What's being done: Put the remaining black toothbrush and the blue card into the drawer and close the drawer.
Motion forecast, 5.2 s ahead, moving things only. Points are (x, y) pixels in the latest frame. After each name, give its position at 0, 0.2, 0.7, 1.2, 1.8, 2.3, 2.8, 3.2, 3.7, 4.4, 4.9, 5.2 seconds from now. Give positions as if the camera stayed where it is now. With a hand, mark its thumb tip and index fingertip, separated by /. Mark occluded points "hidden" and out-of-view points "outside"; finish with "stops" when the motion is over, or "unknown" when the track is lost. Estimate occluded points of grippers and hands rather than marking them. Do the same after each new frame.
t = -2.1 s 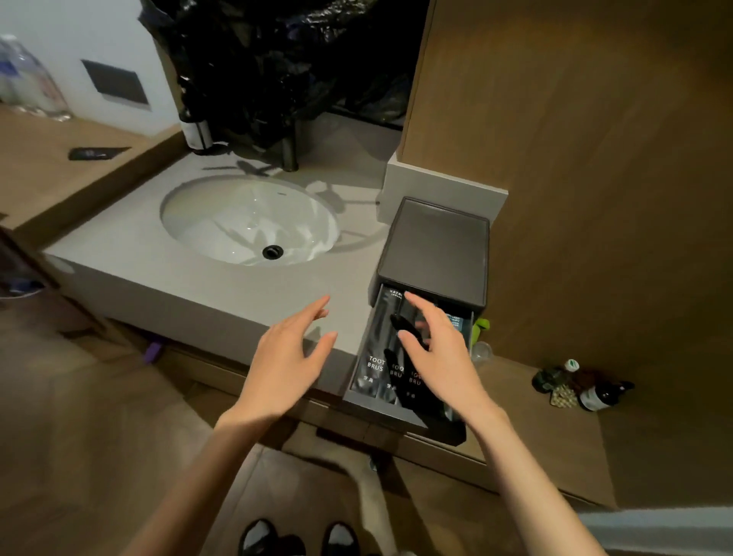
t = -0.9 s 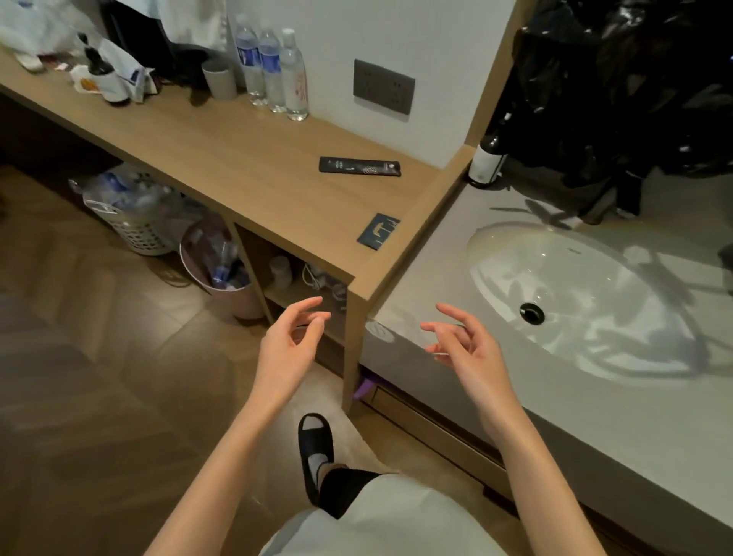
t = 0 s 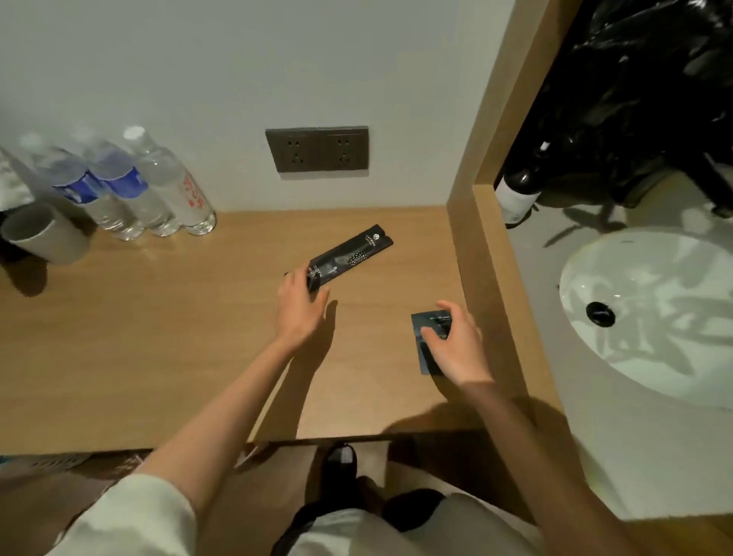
black toothbrush packet: (341, 258) (344, 259) (345, 257) (342, 271) (442, 279) outside outside outside outside outside outside outside
blue card-like sachet: (431, 340) (432, 338) (429, 337) (419, 339) (521, 356) outside outside outside outside outside outside outside
left hand: (327, 285)/(307, 261) (335, 284)/(314, 252) (331, 281)/(323, 247) (330, 285)/(327, 280) (431, 305)/(433, 284) outside outside outside outside outside outside outside
right hand: (425, 326)/(437, 300) (420, 341)/(442, 309) (417, 348)/(442, 313) (405, 339)/(439, 315) (537, 367)/(552, 348) outside outside outside outside outside outside outside

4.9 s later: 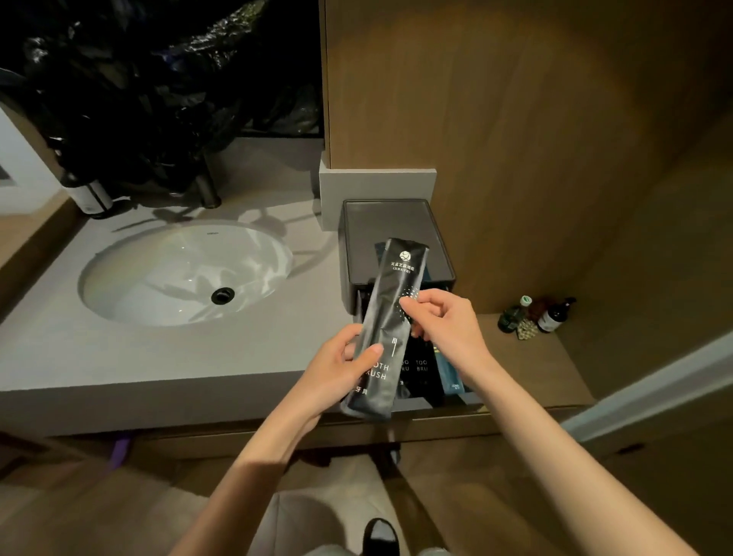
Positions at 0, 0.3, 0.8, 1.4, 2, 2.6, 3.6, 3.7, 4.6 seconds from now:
black toothbrush packet: (388, 324) (422, 364) (456, 345) (466, 335) (462, 336) (462, 325) stops
blue card-like sachet: (380, 254) (380, 254) (380, 254) (380, 254) (380, 254) (399, 263) (399, 257) (404, 260) (428, 330)
left hand: (381, 344)/(387, 336) (407, 359)/(409, 359) (428, 342)/(419, 339) (438, 331)/(421, 309) (440, 357)/(432, 316) (411, 285)/(395, 239) (391, 255)/(400, 254) (396, 261)/(406, 263) (425, 333)/(407, 282)
right hand: (403, 301)/(403, 314) (428, 327)/(424, 333) (467, 337)/(459, 324) (462, 347)/(458, 324) (460, 348)/(457, 323) (451, 295)/(446, 263) (435, 267)/(442, 235) (439, 266)/(441, 236) (456, 319)/(452, 307)

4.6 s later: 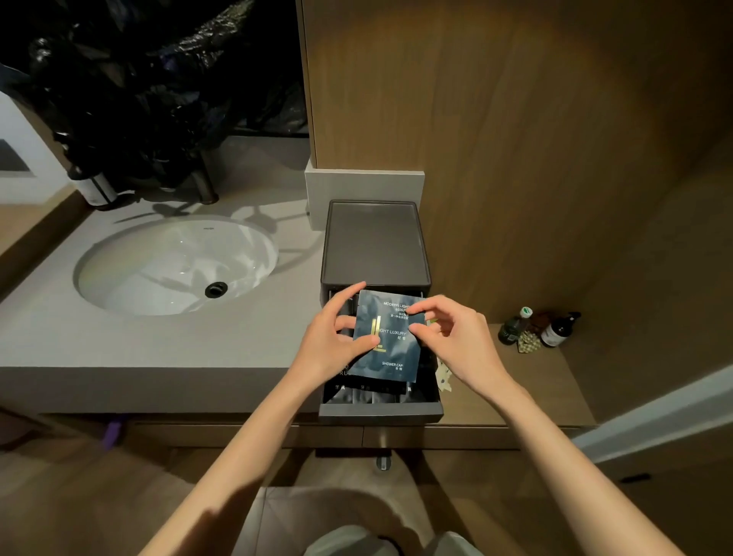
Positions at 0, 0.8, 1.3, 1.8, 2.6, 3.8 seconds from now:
blue card-like sachet: (387, 335) (404, 370) (403, 367) (403, 367) (403, 367) hidden
dark gray amenity box drawer: (380, 367) (380, 367) (380, 367) (380, 350) (377, 322) (368, 304)
left hand: (379, 337)/(366, 284) (397, 368)/(376, 323) (381, 397)/(376, 364) (351, 408)/(353, 395) (348, 360)/(353, 345) (336, 284)/(352, 263)
right hand: (412, 325)/(408, 312) (432, 368)/(426, 336) (416, 395)/(407, 372) (412, 409)/(401, 388) (409, 362)/(397, 344) (421, 307)/(391, 266)

